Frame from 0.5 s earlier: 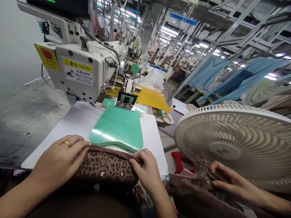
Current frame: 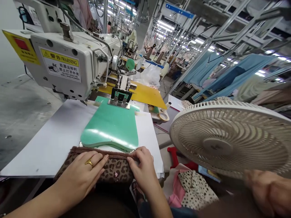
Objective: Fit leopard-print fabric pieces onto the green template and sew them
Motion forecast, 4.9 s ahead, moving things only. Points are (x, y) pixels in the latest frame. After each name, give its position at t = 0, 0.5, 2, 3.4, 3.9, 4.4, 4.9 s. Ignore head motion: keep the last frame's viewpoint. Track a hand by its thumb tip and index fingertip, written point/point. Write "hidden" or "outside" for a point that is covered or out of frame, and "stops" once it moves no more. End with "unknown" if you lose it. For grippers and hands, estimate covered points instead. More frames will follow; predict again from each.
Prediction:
leopard-print fabric piece with brown lining: (109, 167) (106, 167) (85, 134) hidden (84, 135) (90, 127) (109, 149)
left hand: (101, 166)/(109, 157) (71, 170)/(84, 156) (95, 114)/(98, 111) stops
right hand: (131, 157)/(132, 160) (135, 155)/(135, 157) (135, 115)/(136, 119) (136, 116)/(138, 118) (136, 115)/(138, 119) (137, 115)/(139, 119) (138, 116)/(139, 118)

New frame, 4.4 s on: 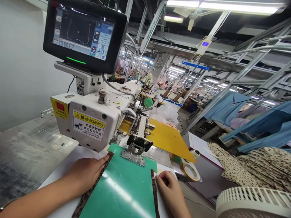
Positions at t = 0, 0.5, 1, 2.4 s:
leopard-print fabric piece with brown lining: (93, 188) outside outside outside
right hand: (158, 176)/(160, 182) (160, 181)/(160, 182) outside outside

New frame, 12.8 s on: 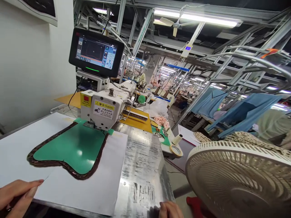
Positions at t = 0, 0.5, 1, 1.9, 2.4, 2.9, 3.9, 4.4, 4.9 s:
leopard-print fabric piece with brown lining: (61, 165) (61, 165) (61, 165) (120, 181) (128, 194) (124, 205) outside outside outside

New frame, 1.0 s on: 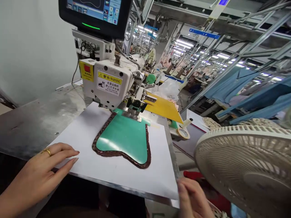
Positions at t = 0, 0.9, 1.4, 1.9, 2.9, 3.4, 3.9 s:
leopard-print fabric piece with brown lining: (119, 155) (130, 157) (141, 172) (137, 181) (57, 205) (118, 199) outside
left hand: (68, 161)/(77, 154) (105, 155)/(104, 160) (112, 180)/(119, 171) (125, 147)/(125, 148) unknown
right hand: (176, 185)/(174, 184) (155, 172)/(151, 171) (173, 180)/(168, 185) (167, 152)/(164, 148) (105, 194)/(103, 177) (133, 172)/(127, 170) unknown

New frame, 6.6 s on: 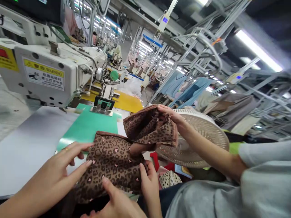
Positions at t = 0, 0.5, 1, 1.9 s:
leopard-print fabric piece with brown lining: (112, 171) (123, 177) (201, 160) hidden
leopard-print fabric piece with brown lining: (150, 127) (152, 137) (49, 174) (66, 170)
left hand: (88, 159)/(91, 146) (136, 127)/(138, 125) (69, 149)/(79, 148) (55, 141)/(43, 143)

